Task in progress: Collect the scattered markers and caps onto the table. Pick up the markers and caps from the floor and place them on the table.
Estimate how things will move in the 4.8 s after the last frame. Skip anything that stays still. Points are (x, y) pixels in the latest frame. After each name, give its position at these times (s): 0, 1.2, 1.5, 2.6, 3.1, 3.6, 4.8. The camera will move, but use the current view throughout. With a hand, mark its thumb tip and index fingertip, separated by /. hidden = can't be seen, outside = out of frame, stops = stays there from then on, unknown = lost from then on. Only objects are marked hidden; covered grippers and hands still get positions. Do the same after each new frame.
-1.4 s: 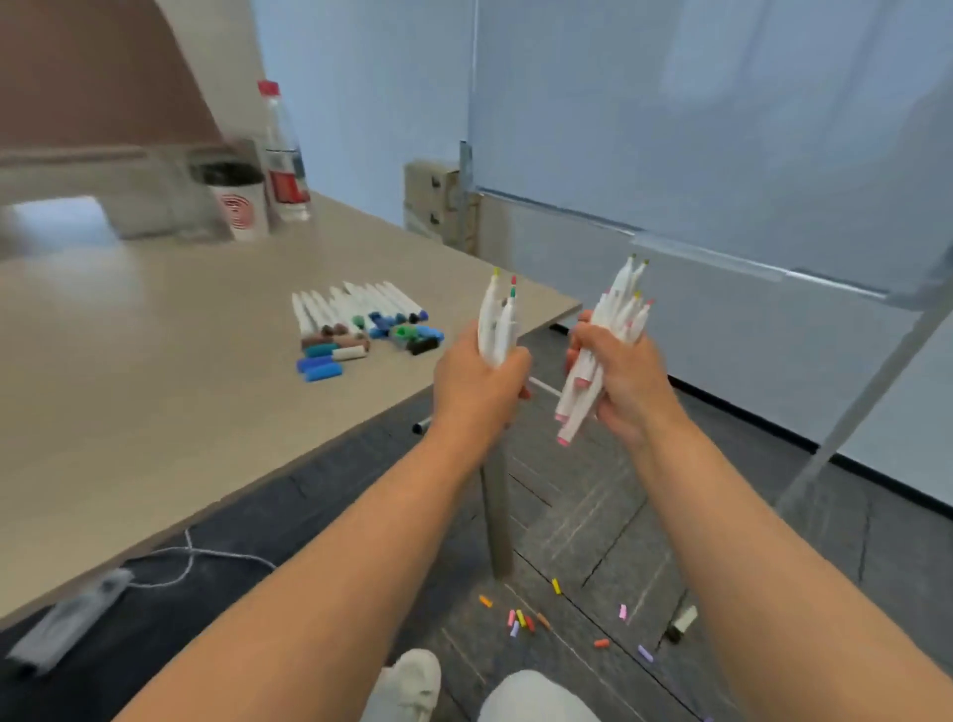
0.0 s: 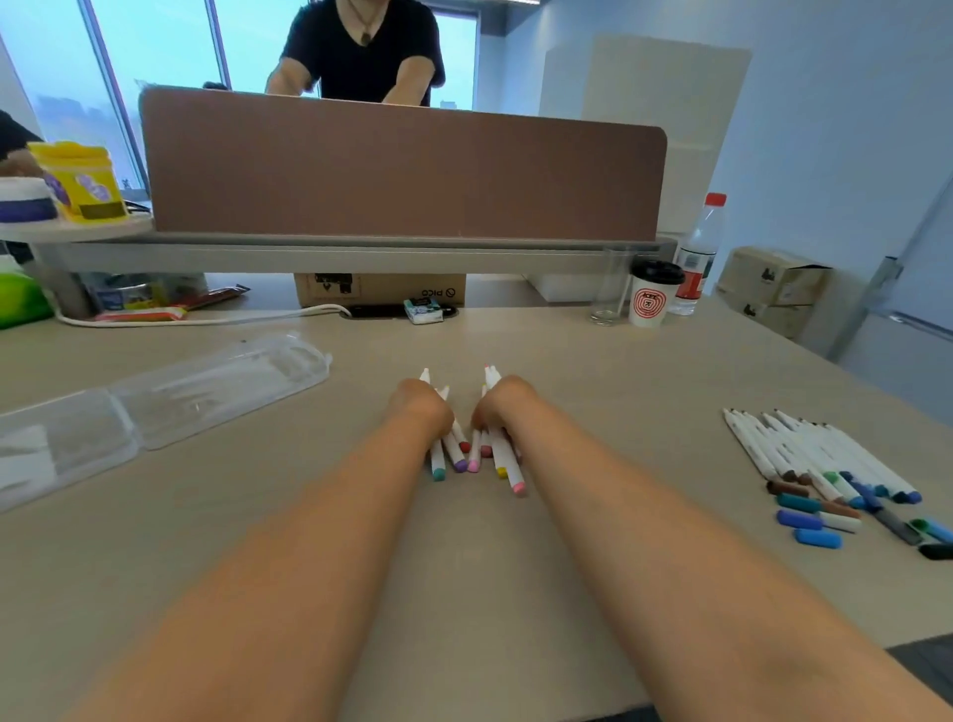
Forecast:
small bunch of white markers: (444, 432) (418, 436) (418, 436) hidden hidden hidden hidden
large bunch of white markers: (494, 432) (475, 404) (475, 404) hidden hidden hidden hidden
left hand: (436, 412)/(420, 407) (541, 449)/(537, 449) (801, 554)/(784, 545) outside outside outside outside
right hand: (476, 416)/(489, 385) (599, 457)/(604, 466) (877, 580)/(893, 602) outside outside outside outside

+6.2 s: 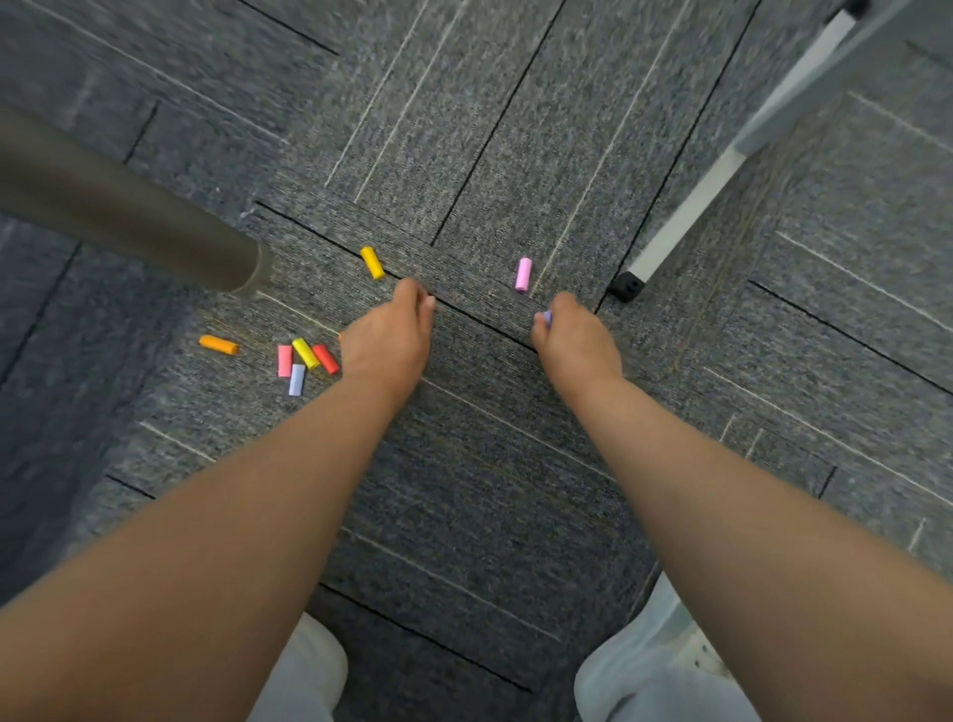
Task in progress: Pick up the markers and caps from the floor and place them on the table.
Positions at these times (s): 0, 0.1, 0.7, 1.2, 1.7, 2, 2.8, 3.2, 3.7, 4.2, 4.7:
orange cap: (217, 344) (217, 344) (217, 344) (217, 344) (217, 344) (231, 348) (267, 356) hidden hidden hidden hidden
yellow cap: (372, 262) (372, 262) (372, 262) (372, 262) (372, 262) (372, 262) (372, 262) (372, 262) (355, 234) (300, 147) hidden
lime cap: (305, 353) (305, 353) (305, 353) (305, 353) (305, 353) (305, 353) (305, 353) (305, 353) (310, 348) (305, 308) hidden
tan-orange cap: (355, 343) (355, 343) (355, 343) (355, 343) (355, 343) (333, 333) (330, 354) (375, 308) (364, 254) (394, 273) hidden
light pink cap: (523, 274) (523, 274) (506, 283) (492, 290) (379, 322) hidden hidden hidden hidden hidden hidden
left hand: (422, 289)/(416, 294) (401, 295)/(392, 295) (308, 346)/(279, 343) (313, 376)/(294, 365) (300, 385)/(294, 370) (207, 351)/(219, 320) (260, 355)/(257, 341) (273, 339)/(275, 316) (318, 344)/(292, 345) (313, 304)/(299, 316) unknown
right hand: (539, 310)/(551, 315) (534, 303)/(531, 284) (495, 283)/(493, 284) (481, 293)/(504, 271) (360, 315)/(371, 324) (323, 321)/(347, 314) (330, 343)/(340, 334) (358, 317)/(361, 305) (374, 255)/(375, 238) (376, 286)/(385, 280) unknown

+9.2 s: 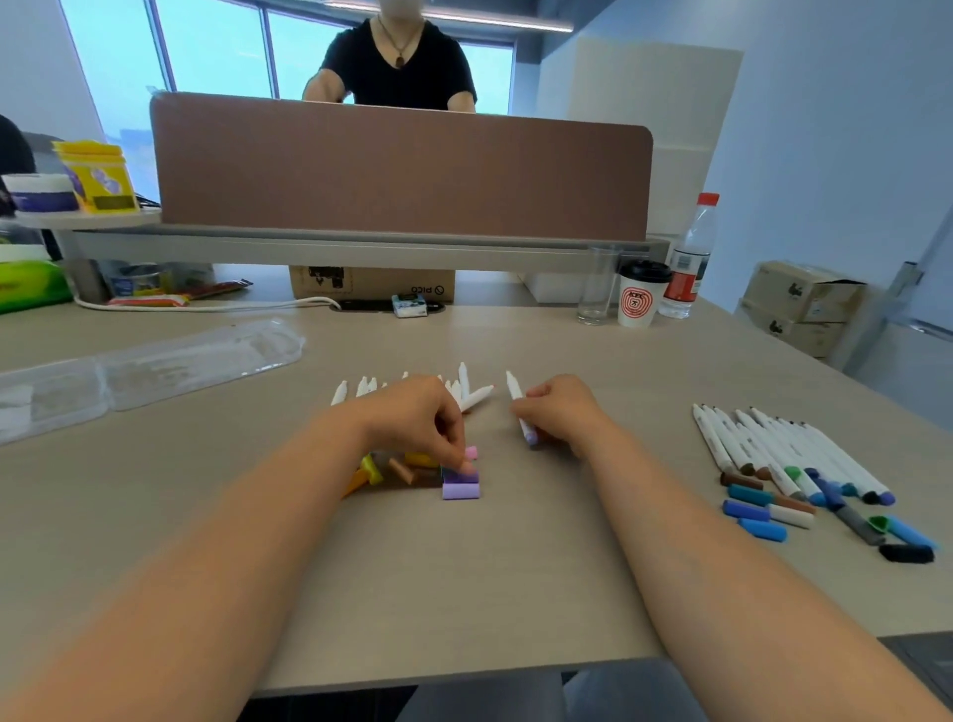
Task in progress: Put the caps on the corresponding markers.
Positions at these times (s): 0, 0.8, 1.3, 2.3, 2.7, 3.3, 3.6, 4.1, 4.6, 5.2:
lavender cap: (460, 490) (442, 366) (402, 377) (432, 414) (381, 412) (354, 423) (341, 429) (318, 438) stops
pale periwinkle cap: (351, 454) (351, 454) (351, 454) (351, 454) (351, 454) (361, 454) (366, 453) (354, 362) (338, 370) (349, 369)
white marker with lavender end: (521, 408) (519, 397) (459, 391) (471, 372) (431, 372) (392, 383) (400, 381) (409, 377) (396, 371) (390, 384)
left hand: (478, 469)/(460, 462) (447, 370)/(445, 380) (394, 366)/(401, 367) (423, 404)/(437, 401) (383, 395)/(374, 397) (366, 457)/(354, 452) (366, 442)/(367, 444) (352, 366)/(356, 343) (326, 356)/(335, 343) (352, 360)/(365, 342)
right hand: (527, 413)/(527, 425) (519, 395)/(497, 395) (463, 394)/(453, 385) (470, 367)/(458, 357) (429, 366)/(419, 361) (390, 375)/(383, 374) (399, 373)/(390, 371) (406, 369)/(400, 358) (410, 378)/(386, 373) (407, 384)/(384, 384)

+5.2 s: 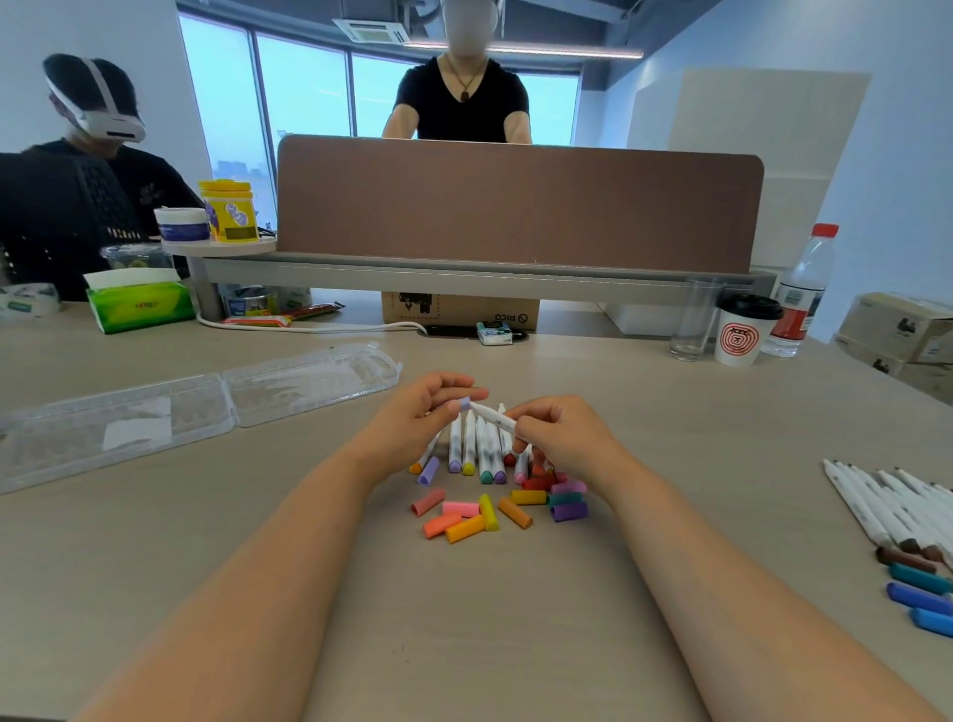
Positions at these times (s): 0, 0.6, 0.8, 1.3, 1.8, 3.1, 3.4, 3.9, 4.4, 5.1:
purple cap: (569, 511) (569, 511) (569, 511) (569, 511) (569, 511) (549, 454) (572, 390) (556, 397) (567, 401) (583, 351)
pale periwinkle cap: (463, 403) (476, 401) (486, 377) (532, 359) (595, 403) hidden hidden hidden hidden hidden
white marker with lavender end: (500, 420) (510, 419) (516, 399) (555, 387) (595, 440) hidden (613, 448) stops
white marker with purple end: (496, 451) (496, 451) (496, 451) (496, 451) hidden (490, 397) (485, 402) (496, 405) (524, 413) (599, 392)
left hand: (467, 395)/(478, 377) (473, 402)/(471, 388) (480, 370)/(481, 358) (479, 402)/(482, 377) (496, 452)/(470, 455) (477, 411)/(478, 396) (464, 405)/(467, 391) (473, 406)/(476, 392) (499, 414)/(507, 398) (514, 429)/(522, 421)
right hand: (517, 421)/(494, 419) (505, 409)/(496, 421) (514, 393)/(498, 395) (556, 394)/(546, 396) (595, 468)/(586, 413) (543, 459)/(553, 457) (575, 392)/(558, 380) (557, 396)/(546, 385) (561, 398)/(551, 396) (602, 372)/(600, 365)

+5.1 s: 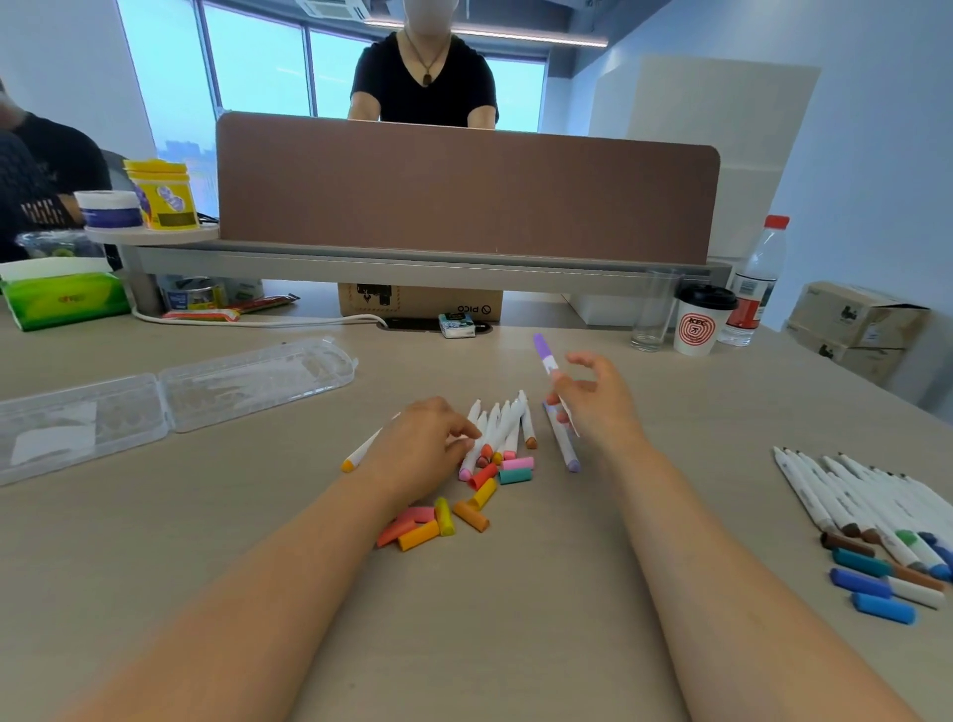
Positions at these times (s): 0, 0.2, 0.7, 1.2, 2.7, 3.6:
light pink cap: (517, 463) (517, 463) (517, 463) (519, 465) (517, 392) (548, 336)
purple cap: (542, 345) (539, 382) (552, 404) hidden hidden hidden
white marker with purple end: (558, 387) (555, 408) (561, 446) hidden (559, 452) (559, 452)
white marker with pink end: (474, 447) (474, 447) (463, 437) (456, 411) (470, 402) (513, 386)
white marker with dusty rose end: (472, 414) (472, 414) (472, 414) (461, 422) (452, 427) (452, 427)
left hand: (472, 427)/(481, 418) (477, 444)/(480, 438) (464, 450)/(455, 429) (437, 425)/(444, 401) (447, 403)/(460, 388) (447, 394)/(457, 394)
right hand: (561, 367)/(560, 359) (562, 397)/(541, 398) (552, 431)/(545, 424) (502, 466)/(514, 460) (518, 389)/(510, 379) (522, 371)/(521, 346)

